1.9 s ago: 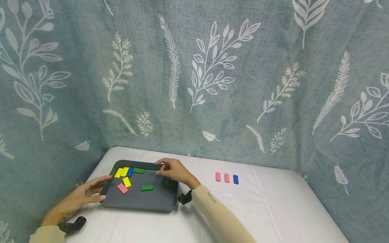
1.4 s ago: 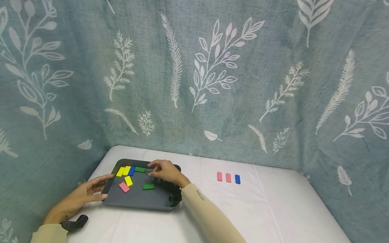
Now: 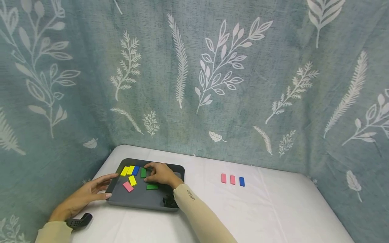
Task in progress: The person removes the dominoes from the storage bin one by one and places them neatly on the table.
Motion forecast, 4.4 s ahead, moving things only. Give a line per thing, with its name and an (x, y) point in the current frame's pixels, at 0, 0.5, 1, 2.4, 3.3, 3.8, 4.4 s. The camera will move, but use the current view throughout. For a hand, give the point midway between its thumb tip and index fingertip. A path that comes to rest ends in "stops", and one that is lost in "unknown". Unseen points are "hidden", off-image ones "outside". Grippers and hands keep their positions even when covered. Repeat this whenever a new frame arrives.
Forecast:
green domino: (143, 173) (143, 174) (144, 175) (174, 167) (205, 170) (223, 172) (240, 180)
right hand: (151, 172) (150, 173) (151, 172) (180, 166) (209, 168) (227, 171) (244, 178)

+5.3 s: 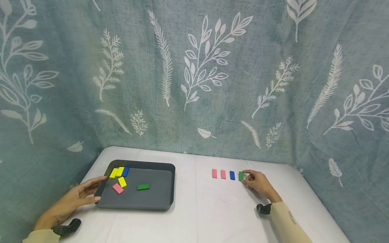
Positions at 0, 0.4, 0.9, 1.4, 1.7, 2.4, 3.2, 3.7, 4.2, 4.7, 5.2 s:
green domino: (143, 187) (143, 187) (143, 187) (143, 187) (143, 187) (143, 187) (143, 187) (142, 185) (142, 185) (141, 184) (142, 179)
right hand: (245, 175) (244, 175) (240, 169) (215, 166) (200, 166) (171, 169) (151, 180) (151, 183) (149, 180) (149, 182) (149, 178)

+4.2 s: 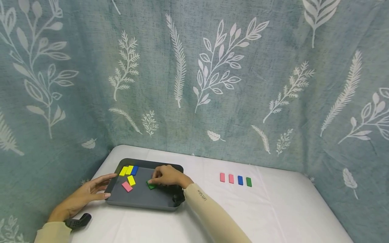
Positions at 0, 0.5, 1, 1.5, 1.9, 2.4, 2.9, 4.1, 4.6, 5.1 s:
green domino: (151, 184) (150, 184) (151, 179) (164, 173) (179, 172) (197, 172) (220, 173) (256, 181) stops
right hand: (158, 180) (158, 182) (158, 177) (170, 173) (184, 171) (202, 171) (224, 172) (259, 179) stops

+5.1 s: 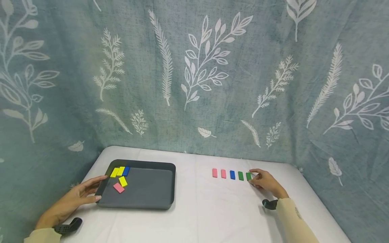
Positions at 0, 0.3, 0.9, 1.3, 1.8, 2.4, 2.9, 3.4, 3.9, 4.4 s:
right hand: (252, 174) (248, 168) (220, 163) (203, 161) (182, 160) (160, 161) (149, 165) (143, 167) (138, 169) (136, 171)

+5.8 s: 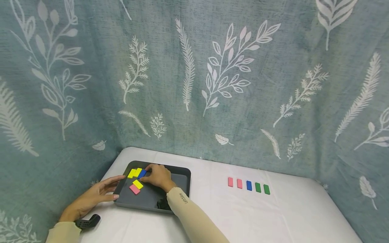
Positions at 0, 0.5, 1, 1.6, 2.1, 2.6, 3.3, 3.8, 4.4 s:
blue domino: (142, 174) (143, 173) (156, 170) (174, 173) (189, 175) (207, 182) (227, 192) (232, 194) (232, 195)
right hand: (149, 173) (151, 171) (162, 169) (180, 172) (194, 174) (212, 180) (232, 190) (236, 192) (236, 193)

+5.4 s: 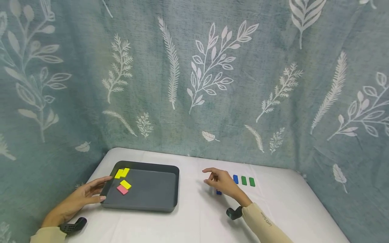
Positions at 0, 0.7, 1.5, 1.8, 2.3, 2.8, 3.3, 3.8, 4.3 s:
yellow domino: (126, 184) (126, 184) (126, 184) (126, 184) (126, 184) (126, 184) (127, 185) (130, 180) (137, 175)
right hand: (207, 174) (178, 167) (151, 173) (144, 176) (137, 180) (133, 181) (134, 182) (137, 179) (145, 174)

